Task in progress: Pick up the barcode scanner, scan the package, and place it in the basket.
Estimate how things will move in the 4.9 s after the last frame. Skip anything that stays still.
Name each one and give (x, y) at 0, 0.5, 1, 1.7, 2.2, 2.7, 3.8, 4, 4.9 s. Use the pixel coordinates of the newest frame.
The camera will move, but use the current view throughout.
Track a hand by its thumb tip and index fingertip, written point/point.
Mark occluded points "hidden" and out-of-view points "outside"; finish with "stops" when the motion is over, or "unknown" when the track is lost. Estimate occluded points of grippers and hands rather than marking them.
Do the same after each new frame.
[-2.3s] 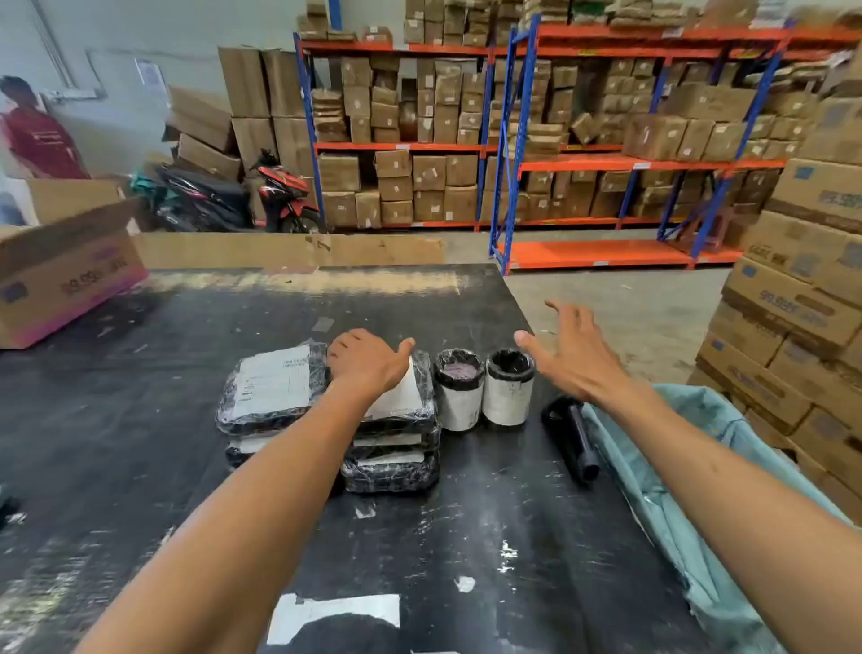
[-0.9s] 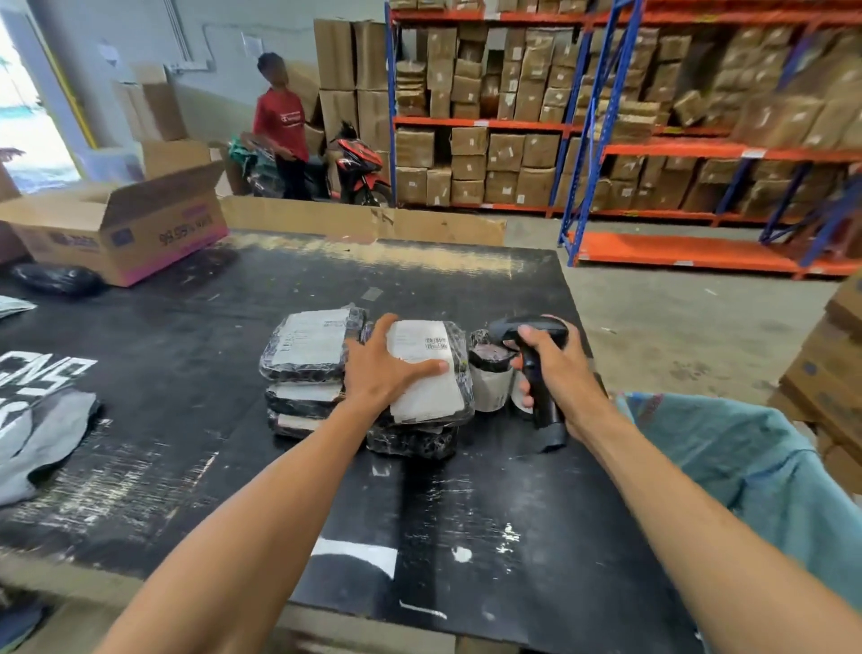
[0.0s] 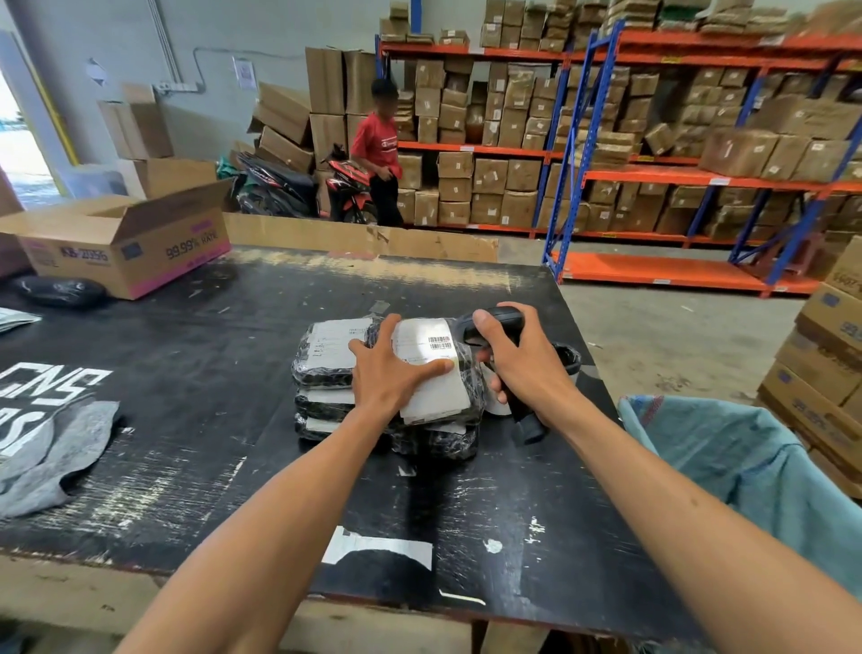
black handheld barcode scanner: (509, 361) (513, 366) (508, 364) (515, 497) (509, 480) stops
black wrapped flat package with white label: (428, 369) (429, 371) (428, 369) (424, 370) (502, 372) (710, 400) (646, 499) (641, 505) (661, 511)
left hand: (455, 361)/(400, 316) (457, 361)/(403, 318) (454, 358)/(400, 315) (441, 355)/(387, 319) (520, 354)/(465, 319) (672, 351)/(647, 343) (652, 438)/(629, 405) stops
right hand: (477, 312)/(497, 305) (481, 311)/(499, 309) (480, 308)/(496, 307) (482, 447)/(513, 446) (552, 389)/(570, 354) (691, 413)/(708, 368) (629, 519)/(636, 492) (625, 526)/(631, 493) (639, 518)/(651, 505)

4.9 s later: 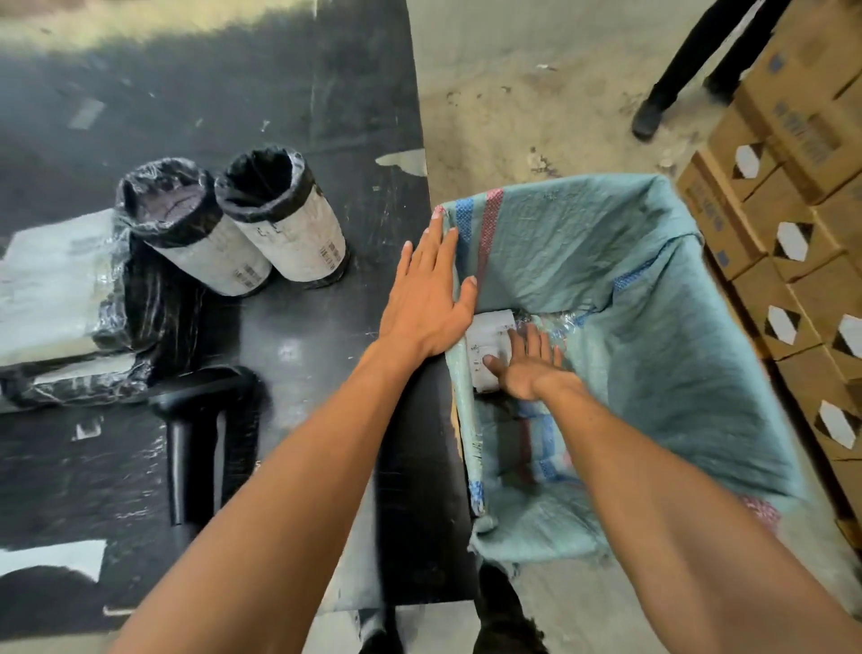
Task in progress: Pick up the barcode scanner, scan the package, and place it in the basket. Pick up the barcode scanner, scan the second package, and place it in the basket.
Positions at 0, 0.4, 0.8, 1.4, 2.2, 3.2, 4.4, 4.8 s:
black handheld barcode scanner: (197, 438) (197, 438) (197, 438) (203, 453) (60, 417) outside (22, 495) (174, 494)
black wrapped flat package with white label: (67, 290) (67, 290) (67, 290) (77, 281) (64, 345) outside outside outside
left hand: (470, 277)/(446, 224) (429, 287)/(403, 260) (147, 286)/(133, 246) (70, 296)/outside (67, 372)/outside outside outside outside
right hand: (490, 354)/(517, 326) (486, 321)/(533, 301) (301, 298)/(375, 265) (152, 428)/(216, 358) outside/(58, 288) outside outside/(15, 369) (87, 434)/(179, 394)

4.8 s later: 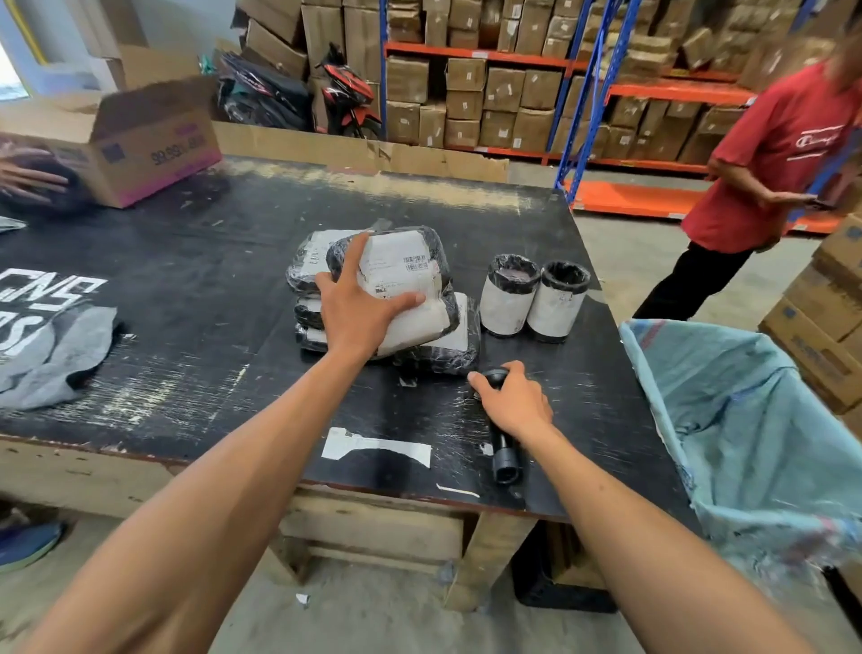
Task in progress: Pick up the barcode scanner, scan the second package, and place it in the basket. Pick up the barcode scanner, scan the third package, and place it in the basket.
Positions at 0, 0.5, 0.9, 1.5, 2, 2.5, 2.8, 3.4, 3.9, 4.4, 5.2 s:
black handheld barcode scanner: (501, 425) (498, 420) (498, 420) (498, 420) (498, 420) (498, 420) (498, 420) (498, 420) (498, 420) (498, 420) (562, 372)
black wrapped flat package with white label: (397, 290) (515, 305) (677, 327) (713, 444) (670, 479) (667, 492) (672, 497) (672, 497) (672, 497) hidden hidden
left hand: (424, 295)/(369, 234) (521, 296)/(481, 257) (648, 284)/(605, 273) (676, 373)/(645, 346) (665, 380)/(643, 349) (668, 384)/(645, 351) (665, 383)/(642, 351) (668, 378)/(645, 348) (630, 329)/(607, 325) (464, 311)/(431, 294) (475, 354)/(420, 299)
right hand: (471, 371)/(501, 371) (549, 306)/(579, 267) (666, 345)/(687, 299) (695, 460)/(699, 428) (641, 505)/(644, 467) (643, 554)/(643, 479) (638, 554)/(638, 481) (669, 438)/(674, 433) (680, 357)/(694, 359) (515, 348)/(530, 335) (539, 364)/(533, 360)

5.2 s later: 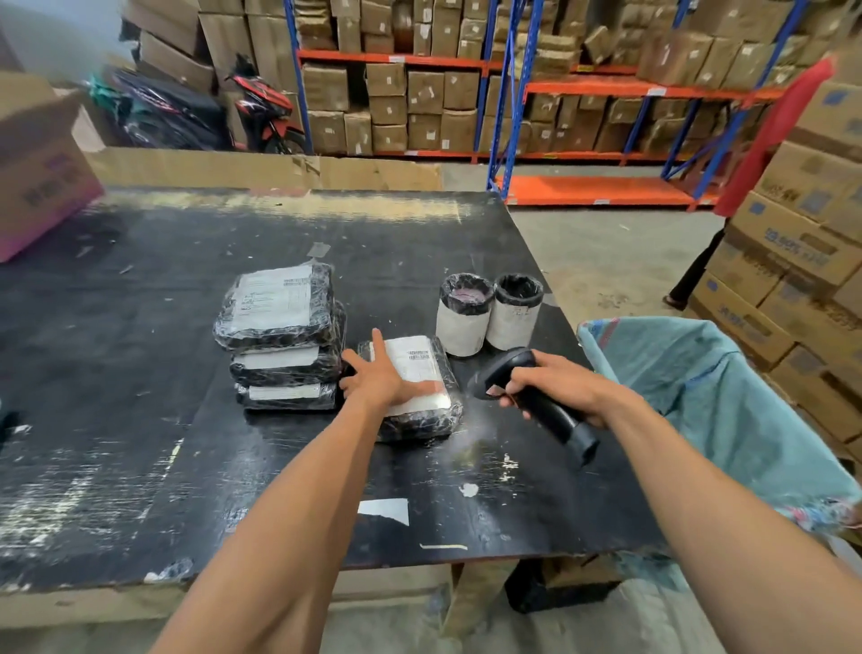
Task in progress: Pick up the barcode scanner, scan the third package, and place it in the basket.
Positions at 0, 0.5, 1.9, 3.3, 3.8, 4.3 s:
black handheld barcode scanner: (535, 398) (506, 370) (501, 354) (412, 438) stops
black wrapped flat package with white label: (411, 386) (423, 389) (414, 372) (423, 297) (618, 321) (699, 390)
left hand: (441, 387)/(373, 333) (442, 382)/(390, 339) (440, 369)/(387, 313) (446, 303)/(399, 232) (612, 280)/(595, 255) (641, 356)/(609, 325)
right hand: (510, 392)/(503, 386) (485, 345)/(486, 339) (468, 292)/(482, 296) (507, 322)/(521, 299) (616, 344)/(643, 288) (699, 405)/(708, 365)

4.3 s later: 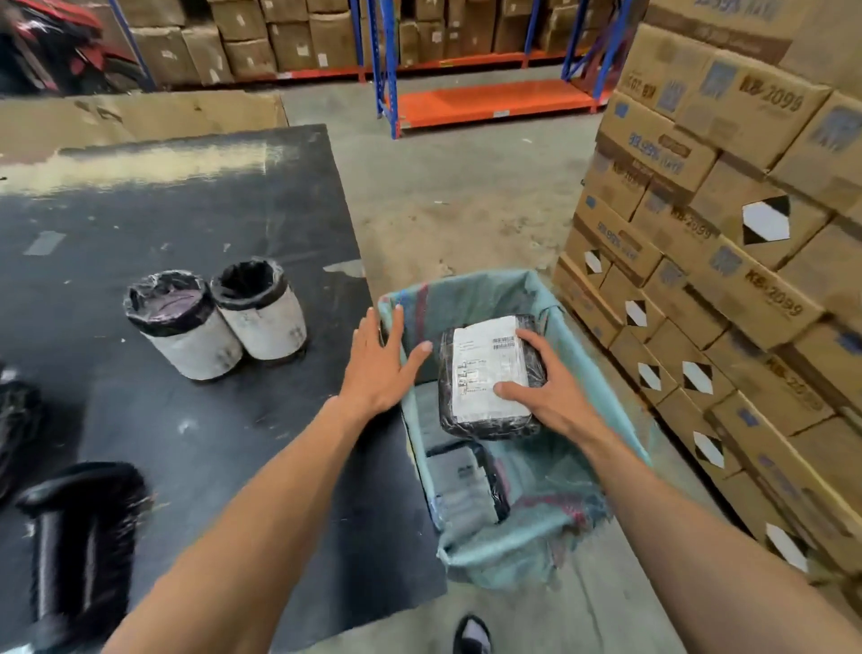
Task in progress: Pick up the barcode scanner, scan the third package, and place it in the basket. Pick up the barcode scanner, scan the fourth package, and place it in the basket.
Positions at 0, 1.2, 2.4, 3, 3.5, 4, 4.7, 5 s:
black handheld barcode scanner: (65, 542) (65, 542) (65, 542) (65, 542) (81, 550) (88, 518) outside outside
black wrapped flat package with white label: (490, 376) (443, 408) stops
left hand: (425, 344)/(396, 306) (416, 351)/(393, 316) (427, 360)/(394, 326) (58, 292)/(26, 256) outside outside outside outside
right hand: (493, 393)/(509, 337) (418, 441)/(420, 397) (439, 372)/(452, 339) (165, 327)/(200, 289) outside/(79, 436) (42, 502)/(61, 457) outside outside

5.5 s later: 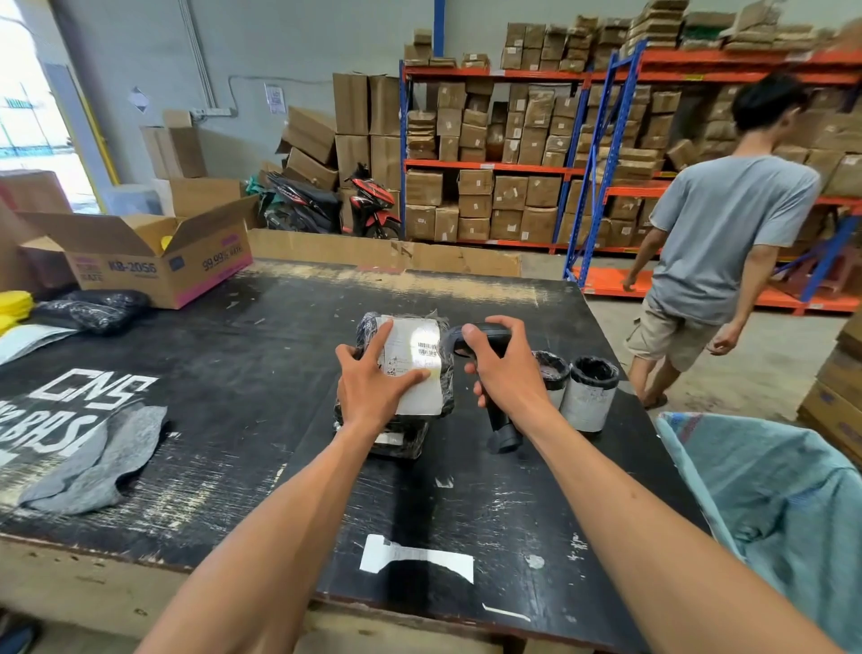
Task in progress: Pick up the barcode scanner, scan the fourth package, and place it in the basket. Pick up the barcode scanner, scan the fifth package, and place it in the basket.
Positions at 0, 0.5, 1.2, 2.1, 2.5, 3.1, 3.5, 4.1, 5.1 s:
black handheld barcode scanner: (490, 378) (477, 406) (458, 517) (448, 503) stops
black wrapped flat package with white label: (407, 365) (374, 352) (369, 370) (722, 433) (790, 530) (746, 608) (746, 614) (757, 619) (757, 619)
left hand: (428, 368)/(389, 322) (396, 347)/(343, 313) (392, 369)/(338, 335) (698, 398)/(681, 378) (736, 475)/(695, 440) (712, 479)/(684, 445) (712, 482)/(685, 446) (710, 483)/(685, 448) (680, 409)/(662, 388)
right hand: (468, 326)/(485, 321) (450, 358)/(470, 351) (424, 460)/(458, 453) (721, 458)/(749, 402) (805, 549)/(805, 500) (742, 630)/(727, 573) outside/(704, 579) outside/(694, 591) (716, 442)/(732, 422)

